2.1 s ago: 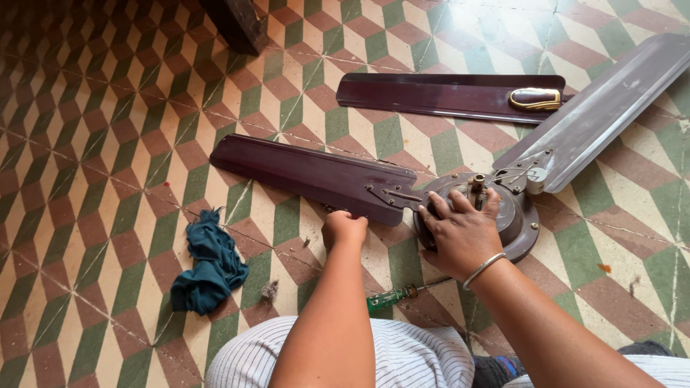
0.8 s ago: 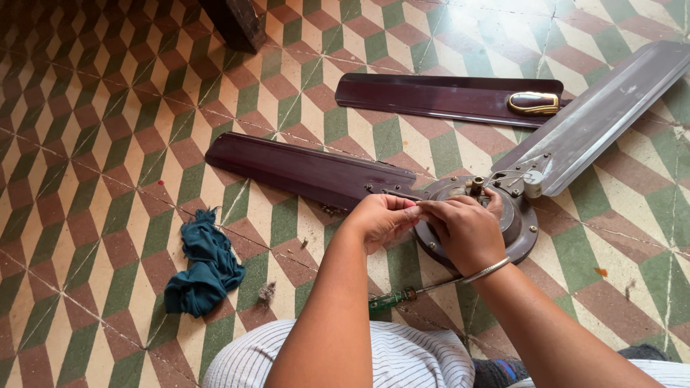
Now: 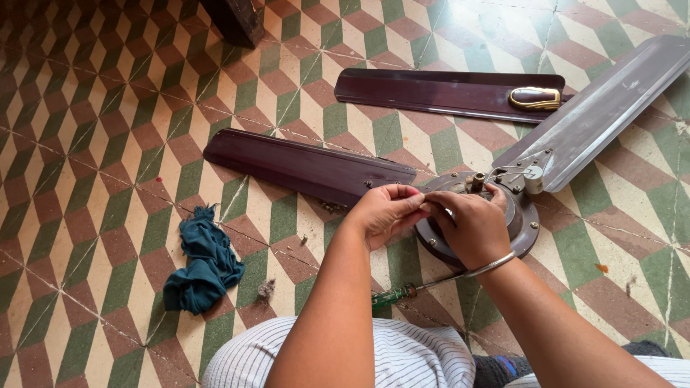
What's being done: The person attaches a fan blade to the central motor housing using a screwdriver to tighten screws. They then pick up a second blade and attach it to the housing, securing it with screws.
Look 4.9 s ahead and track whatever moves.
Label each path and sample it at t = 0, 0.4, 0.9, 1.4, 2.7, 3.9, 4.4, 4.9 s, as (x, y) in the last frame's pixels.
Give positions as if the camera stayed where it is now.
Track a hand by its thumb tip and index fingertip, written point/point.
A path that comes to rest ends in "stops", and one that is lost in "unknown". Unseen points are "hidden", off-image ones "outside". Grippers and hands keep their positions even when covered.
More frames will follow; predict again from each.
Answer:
small metal screw: (424, 198) (424, 199) (425, 195) (426, 195) hidden (401, 193) (407, 203) (408, 190)
left hand: (419, 197)/(420, 196) (419, 198)/(417, 194) (425, 191)/(418, 191) (426, 193)/(425, 191) (432, 195)/(426, 181) (403, 195)/(394, 191) (406, 200)/(396, 193) (406, 187)/(396, 180)
right hand: (428, 207)/(429, 200) (429, 207)/(430, 201) (435, 202)/(430, 196) (436, 202)/(432, 194) (430, 207)/(438, 202) (450, 207)/(478, 169) (457, 206)/(480, 176) (446, 200)/(455, 180)

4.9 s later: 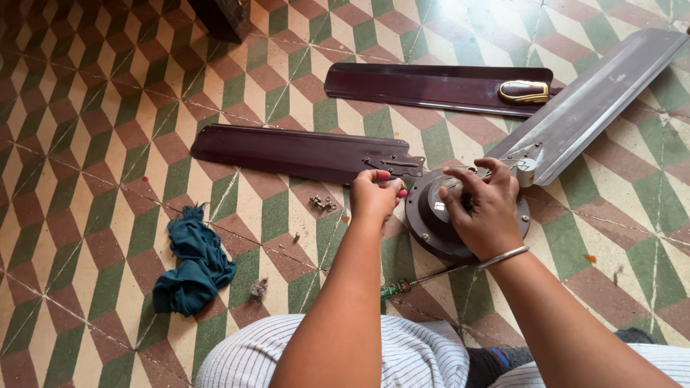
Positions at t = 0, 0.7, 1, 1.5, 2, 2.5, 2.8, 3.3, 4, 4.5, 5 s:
maroon fan blade with metal bracket: (304, 155) (304, 155) (304, 155) (301, 160) (307, 170) (313, 179) (308, 177) (291, 172) (286, 166) stops
fan motor housing with one attached blade: (468, 213) (472, 218) (473, 224) (473, 224) (473, 224) (480, 228) (479, 225) (476, 220) stops
small metal screw: (402, 184) (388, 190) (395, 191) (395, 183) (387, 204) (364, 192) (363, 186) (348, 181) (359, 179) (359, 183) (415, 190)
left hand: (400, 181)/(390, 175) (387, 188)/(379, 183) (392, 189)/(383, 186) (392, 181)/(384, 178) (382, 202)/(373, 199) (358, 191)/(349, 193) (358, 186)/(348, 187) (345, 180)/(337, 182) (353, 175)/(348, 178) (354, 183)/(349, 184) (417, 189)/(401, 185)
right hand: (441, 195)/(449, 174) (447, 199)/(460, 179) (427, 152)/(425, 144) (418, 178)/(414, 158) (418, 184)/(415, 161) (434, 195)/(430, 177) (440, 262)/(439, 176) (422, 252)/(424, 166) (424, 203)/(419, 170) (430, 195)/(425, 159) (434, 189)/(429, 158)

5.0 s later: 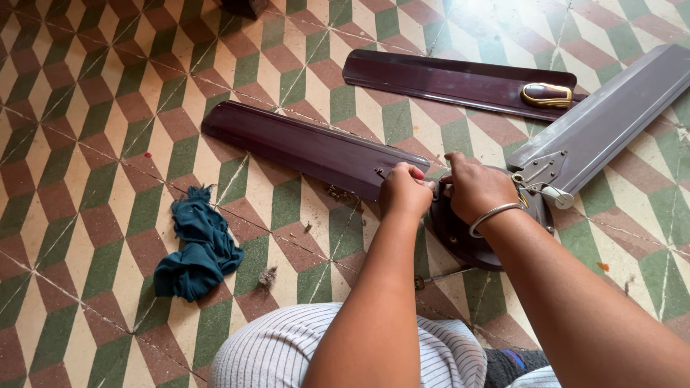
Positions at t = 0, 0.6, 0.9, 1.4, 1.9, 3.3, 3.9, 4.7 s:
left hand: (435, 185)/(419, 180) (425, 182)/(416, 174) (380, 174)/(363, 180) (403, 196)/(389, 195) (429, 253)/(421, 239) (422, 180)/(417, 184) (388, 193)/(379, 194) (395, 190)/(383, 191)
right hand: (454, 186)/(451, 155) (444, 184)/(440, 178) (446, 185)/(440, 186) (448, 190)/(444, 183) (449, 191)/(445, 183) (445, 189)/(438, 180) stops

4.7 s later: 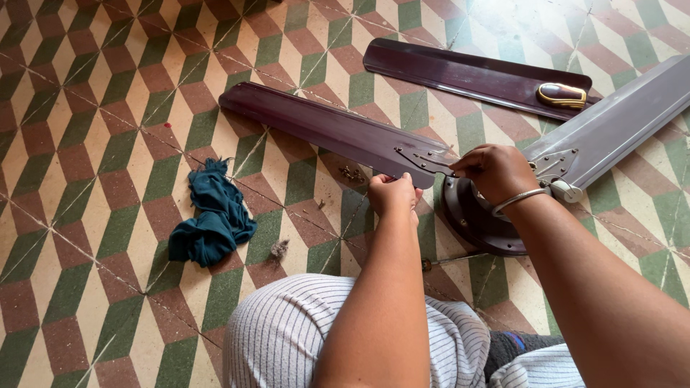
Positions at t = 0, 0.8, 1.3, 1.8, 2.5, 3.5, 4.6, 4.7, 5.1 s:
left hand: (407, 176)/(395, 177) (408, 172)/(397, 173) (406, 171)/(394, 172) (403, 173)/(391, 174) (405, 176)/(393, 177) (405, 181)/(385, 182) (434, 173)/(442, 152) (435, 173)/(444, 152) (445, 171)/(448, 159)
right hand: (462, 171)/(454, 165) (463, 168)/(458, 163) (461, 175)/(450, 168) (465, 175)/(448, 171) (469, 173)/(449, 178) (464, 175)/(449, 178) (475, 171)/(458, 152) (476, 169)/(460, 149) (469, 170)/(460, 152)

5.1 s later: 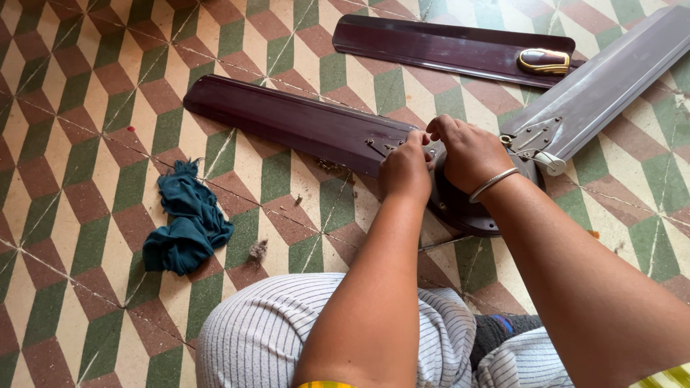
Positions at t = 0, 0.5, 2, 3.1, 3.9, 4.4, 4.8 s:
small metal screw: hidden hidden hidden hidden hidden (330, 163) (419, 150)
left hand: (422, 155)/(425, 142) (429, 160)/(428, 144) (430, 157)/(426, 147) (295, 185)/(304, 193) (323, 179)/(326, 185) (328, 163)/(328, 163) (415, 150)/(411, 151)
right hand: (446, 152)/(435, 135) (451, 151)/(436, 133) (453, 152)/(440, 132) (456, 151)/(438, 133) (441, 146)/(437, 134) (437, 147)/(437, 136) (429, 162)/(431, 144)

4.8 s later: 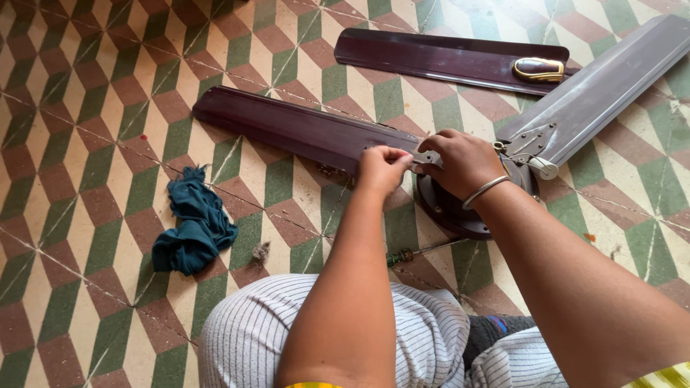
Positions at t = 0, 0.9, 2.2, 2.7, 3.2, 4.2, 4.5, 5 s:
maroon fan blade with metal bracket: (305, 131) (299, 130) (297, 128) (297, 128) (297, 128) (283, 124) (284, 122) (278, 119)
small metal screw: (413, 157) (416, 149) (420, 142) (435, 148) (423, 154) hidden hidden hidden
left hand: (410, 157)/(406, 158) (423, 144)/(393, 133) (424, 141)/(416, 151) (438, 145)/(428, 149) (376, 127)/(362, 135) (356, 155)/(340, 160) stops
right hand: (421, 168)/(424, 152) (422, 163)/(422, 155) (449, 151)/(441, 121) (462, 146)/(451, 121) (454, 144)/(447, 120) (422, 148)/(424, 138) (433, 143)/(429, 142) (423, 143)/(429, 140)

